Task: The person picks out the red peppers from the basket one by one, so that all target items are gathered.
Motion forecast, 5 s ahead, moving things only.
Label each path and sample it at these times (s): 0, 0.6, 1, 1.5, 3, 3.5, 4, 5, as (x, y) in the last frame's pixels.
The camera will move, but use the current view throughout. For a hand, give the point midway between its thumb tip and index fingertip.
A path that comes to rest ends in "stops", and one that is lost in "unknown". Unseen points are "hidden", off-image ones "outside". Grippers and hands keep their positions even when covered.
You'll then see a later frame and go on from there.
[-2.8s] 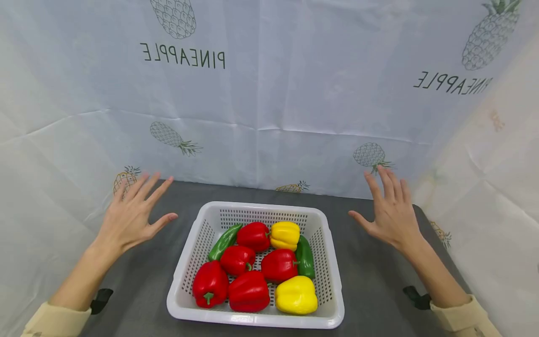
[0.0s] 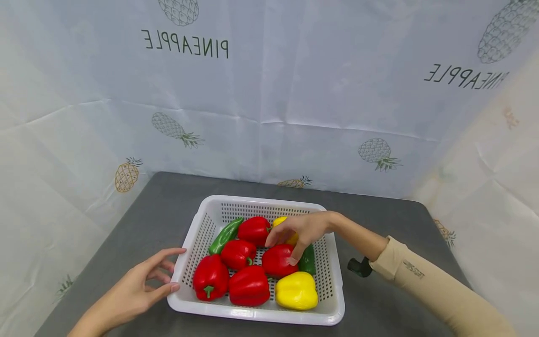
red bell pepper: (279, 261) (279, 261) (277, 261) (278, 262) (300, 233) (310, 221) (321, 208) (338, 200)
right hand: (278, 258) (277, 263) (276, 262) (273, 266) (300, 231) (313, 224) (326, 208) (348, 193)

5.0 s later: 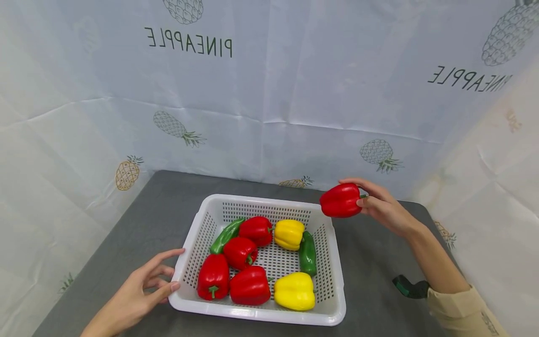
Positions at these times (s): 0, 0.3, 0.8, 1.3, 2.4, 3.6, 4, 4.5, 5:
red bell pepper: (340, 200) (343, 201) (347, 202) (350, 203) (355, 201) (365, 205) (364, 210) (355, 215) (350, 217)
right hand: (350, 194) (355, 192) (356, 193) (354, 201) (360, 199) (364, 206) (362, 210) (352, 215) (349, 217)

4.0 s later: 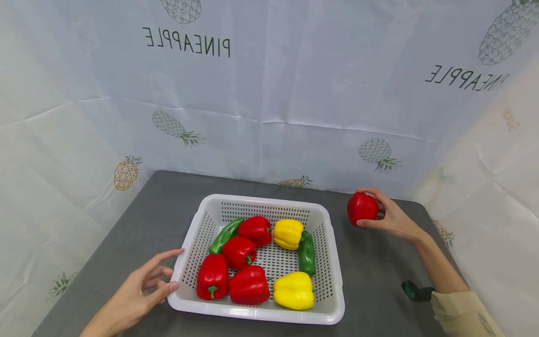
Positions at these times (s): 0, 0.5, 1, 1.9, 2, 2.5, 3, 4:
red bell pepper: (362, 209) (353, 214) stops
right hand: (360, 209) (351, 214) (348, 216) (349, 218) (350, 217) (357, 209) (357, 197) (307, 195)

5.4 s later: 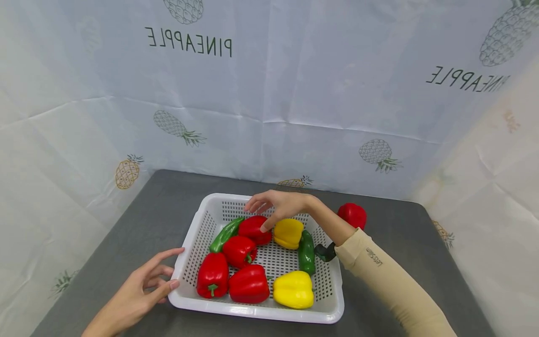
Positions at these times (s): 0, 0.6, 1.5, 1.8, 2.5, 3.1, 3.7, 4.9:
red bell pepper: (255, 230) (254, 230) (255, 232) (252, 226) (265, 221) (290, 224) (309, 219) (330, 213)
right hand: (252, 222) (252, 227) (251, 232) (252, 225) (270, 218) (295, 223) (316, 218) (335, 215)

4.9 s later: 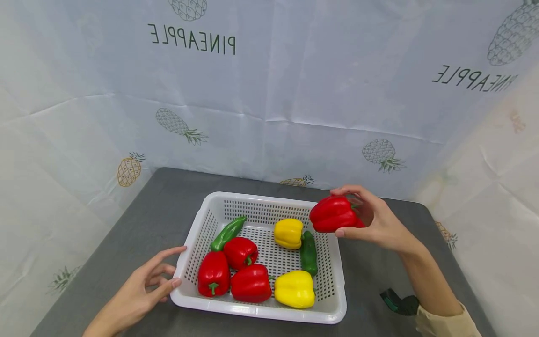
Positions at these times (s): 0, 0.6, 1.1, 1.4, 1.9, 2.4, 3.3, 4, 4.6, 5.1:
red bell pepper: (334, 213) (339, 212) (341, 210) (346, 210) (349, 211) (354, 212) (376, 212) (385, 215) (384, 220) (381, 222)
right hand: (338, 215) (345, 213) (350, 210) (354, 206) (357, 207) (355, 216) (377, 215) (389, 215) (387, 221) (383, 222)

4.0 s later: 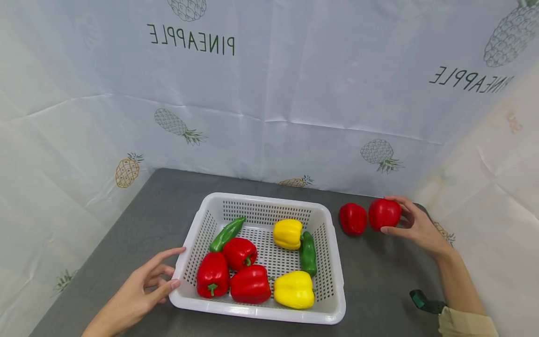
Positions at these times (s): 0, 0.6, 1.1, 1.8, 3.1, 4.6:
right hand: (388, 215) (386, 221) (382, 223) (380, 220) (358, 198) (266, 209)

